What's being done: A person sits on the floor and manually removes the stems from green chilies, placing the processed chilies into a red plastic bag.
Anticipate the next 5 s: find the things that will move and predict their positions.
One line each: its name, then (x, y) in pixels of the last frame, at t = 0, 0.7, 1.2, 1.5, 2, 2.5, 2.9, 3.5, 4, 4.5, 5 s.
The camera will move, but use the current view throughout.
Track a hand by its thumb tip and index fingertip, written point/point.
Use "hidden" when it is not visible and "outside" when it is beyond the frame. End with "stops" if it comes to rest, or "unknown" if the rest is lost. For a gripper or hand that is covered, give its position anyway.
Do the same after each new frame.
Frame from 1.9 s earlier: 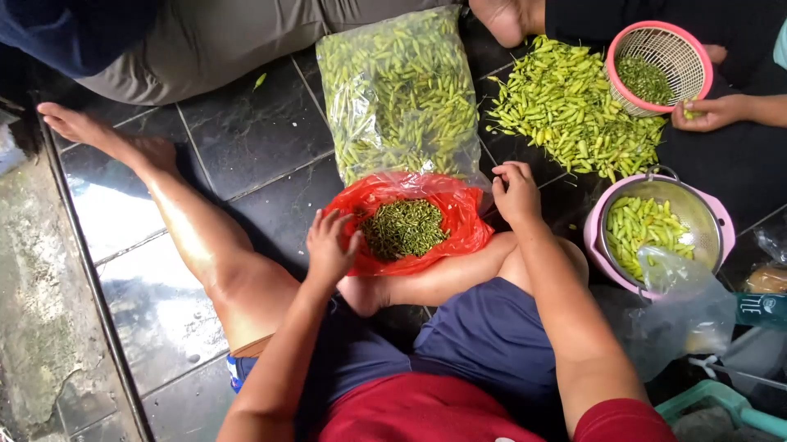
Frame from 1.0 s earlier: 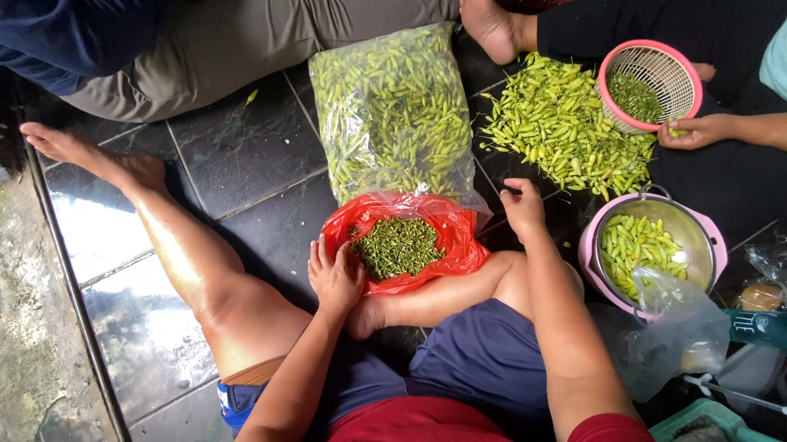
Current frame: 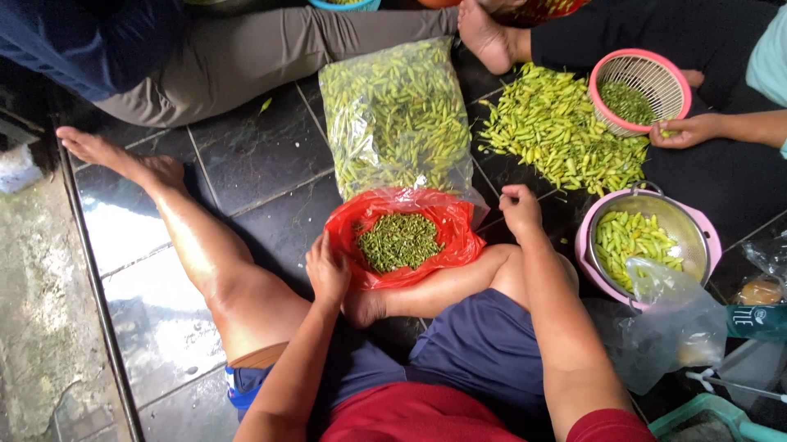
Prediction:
purple plastic colander: hidden (578, 109) (530, 93) (337, 163) (252, 209) (263, 210) stops
red plastic bag: (402, 239) (400, 240) (400, 240) (400, 240) (401, 261) (410, 267) (397, 266) (384, 259) (382, 241) stops
left hand: (343, 256)/(328, 228) (338, 257)/(313, 241) (333, 249)/(317, 231) (317, 236)/(314, 228) (271, 254)/(256, 259) (351, 300)/(352, 301) (360, 294)/(362, 294) (359, 293)/(356, 294) (360, 289)/(359, 281) (362, 281)/(358, 286) (364, 282)/(360, 288)
right hand: (502, 197)/(504, 192) (644, 109)/(637, 147) (535, 154)/(559, 148) (380, 207)/(387, 195) (454, 266)/(448, 260) (440, 246)/(431, 251) (410, 234)/(417, 196) (362, 187)/(386, 171) (348, 151)/(364, 135) (368, 163)/(376, 155) (385, 148)/(391, 123)

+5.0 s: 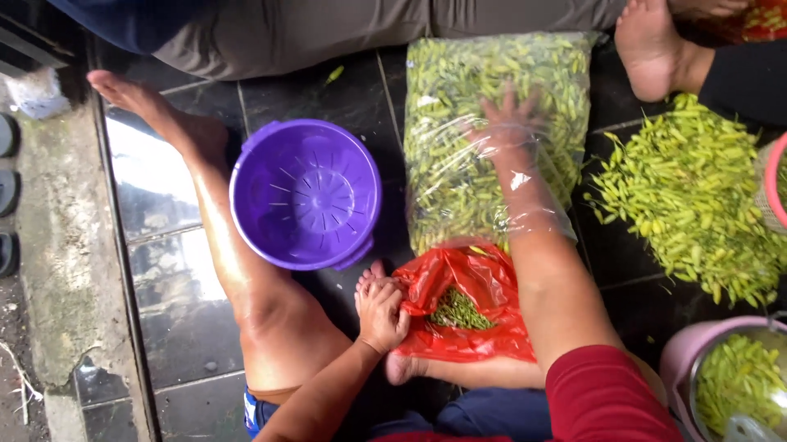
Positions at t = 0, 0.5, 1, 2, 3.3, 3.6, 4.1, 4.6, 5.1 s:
red plastic bag: (457, 303) (465, 314) (468, 313) (462, 305) (452, 326) (453, 325) (452, 321) (474, 332) (474, 332)
left hand: (407, 305)/(400, 309) (403, 307)/(397, 311) (405, 307)/(400, 309) (457, 254)/(455, 246) (433, 364)/(438, 350) (435, 357)/(442, 350) (439, 353)/(441, 346) (462, 339)/(467, 317) (496, 236)/(494, 222)
right hand: (463, 125)/(479, 90) (455, 170)/(475, 148) (447, 220)/(451, 168) (450, 306)/(460, 307) (449, 232)/(464, 170) (452, 233)/(463, 170) (457, 221)/(468, 176) (476, 191)/(499, 174) (484, 207)/(512, 185)

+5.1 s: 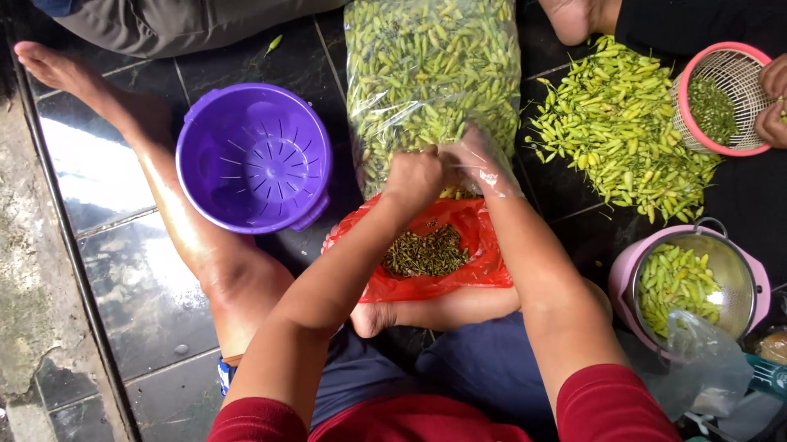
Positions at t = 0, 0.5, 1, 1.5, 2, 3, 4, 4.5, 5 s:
red plastic bag: (422, 249) (422, 249) (422, 249) (416, 231) (413, 227) (399, 228) (403, 225) (405, 228) (414, 231)
handful of green chilies: (448, 153) (435, 146) (435, 176) (402, 235) (410, 227) (410, 227) (410, 227) (410, 227) hidden
handful of green chilies: hidden hidden hidden hidden hidden hidden (431, 121) (444, 153) (480, 222)
left hand: (442, 179)/(440, 167) (409, 110)/(408, 109) (363, 165)/(380, 134) (358, 183)/(358, 177) (349, 224)/(339, 187) (392, 288)/(392, 275) (392, 286)/(393, 274) (396, 290)/(393, 280) (396, 222)/(391, 207)
right hand: (429, 153)/(454, 132) (431, 168)/(435, 147) (435, 201)/(430, 171) (407, 252)/(395, 217) (423, 169)/(421, 174) (375, 140)/(388, 93) (415, 112)/(448, 89) (441, 119)/(445, 127) (461, 200)/(468, 184)

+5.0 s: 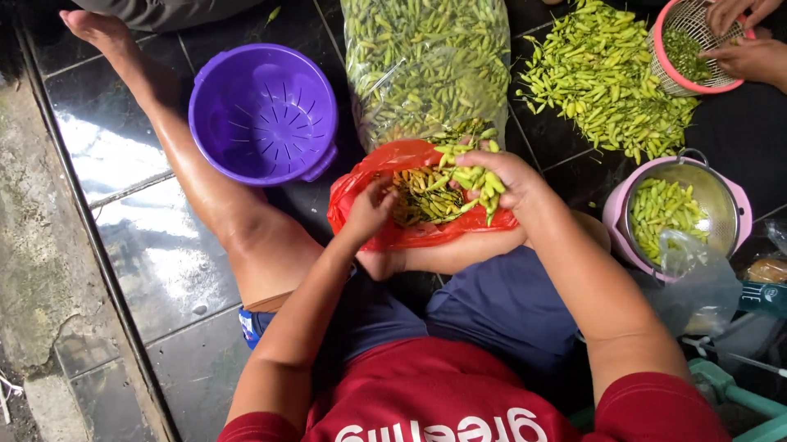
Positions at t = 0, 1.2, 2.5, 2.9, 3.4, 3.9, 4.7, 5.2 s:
red plastic bag: (416, 196) (399, 194) (402, 194) (403, 195) (413, 200) (411, 208) (418, 199) (418, 199)
handful of green chilies: (476, 179) (396, 192) (398, 196) hidden hidden hidden hidden hidden
left hand: (398, 195)/(391, 183) (394, 209)/(380, 174) (395, 216)/(383, 180) (392, 214)/(383, 176) (409, 168)/(395, 162) (400, 213)/(392, 196) (394, 208)/(394, 203) (397, 209)/(397, 206)
right hand: (456, 159)/(461, 146) (398, 214)/(383, 189) (403, 223)/(387, 197) (404, 189)/(402, 182) (427, 178)/(426, 160) (426, 224)/(424, 208) (414, 197)/(408, 183) (409, 210)/(405, 202)

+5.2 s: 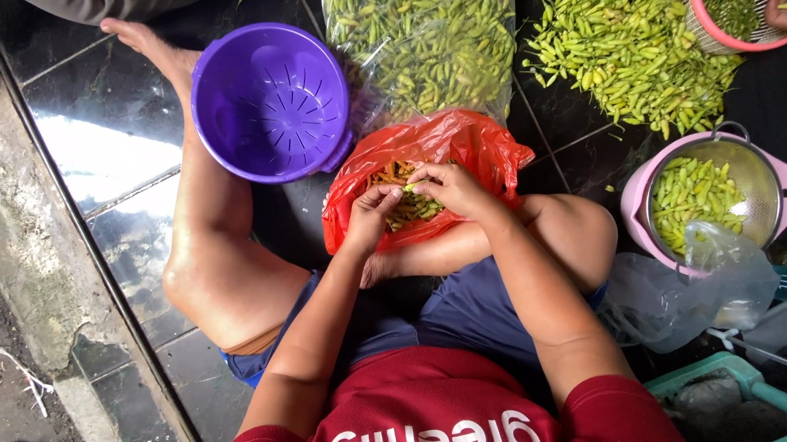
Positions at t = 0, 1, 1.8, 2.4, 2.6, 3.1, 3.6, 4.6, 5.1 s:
small bunch of green chilies: (412, 188) (446, 164) (419, 180) (417, 179) (437, 162) (437, 177) (425, 182) (421, 196) (461, 162)
left hand: (401, 191)/(401, 187) (414, 177)/(409, 174) (414, 190)/(410, 191) (413, 197)/(414, 201) (392, 193)/(389, 186) (406, 187)/(404, 180) (399, 183)/(400, 174) (388, 175)/(392, 192) (411, 187)/(413, 179)
right hand: (415, 192)/(410, 183) (441, 151)/(443, 141) (416, 170)/(416, 172) (416, 158)/(413, 168) (442, 138)/(433, 150) (430, 166)/(433, 163) (408, 195)/(409, 176) (411, 180)/(409, 177) (468, 135)/(454, 142)

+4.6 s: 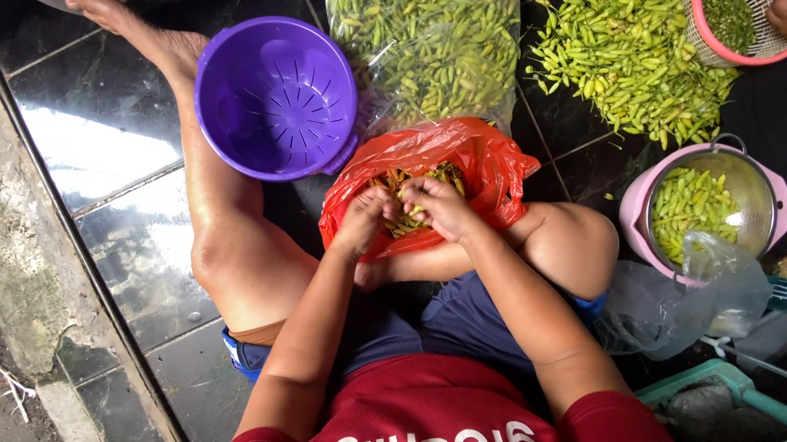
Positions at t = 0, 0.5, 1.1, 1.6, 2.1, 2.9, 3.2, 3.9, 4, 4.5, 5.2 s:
small bunch of green chilies: (416, 209) (458, 177) (416, 190) (419, 201) (437, 186) (408, 193) (409, 189) (434, 188) (428, 192) (414, 198) (446, 182)
left hand: (383, 187)/(387, 205) (406, 198)/(408, 190) (398, 196)/(401, 193) (404, 201)/(406, 203) (403, 209)/(398, 202) (385, 190)/(388, 193) (380, 186)/(386, 187) (394, 205)/(393, 194) (397, 201)/(398, 190) (390, 195)/(391, 201) (408, 215)/(403, 206)
right hand: (407, 192)/(404, 189) (466, 149)/(451, 156) (406, 191)/(409, 182) (414, 181)/(414, 183) (435, 162)/(436, 164) (403, 193)/(403, 187) (405, 187)/(403, 181) (429, 172)/(434, 169) (417, 184)/(419, 177) (397, 204)/(399, 193) (448, 163)/(439, 160)

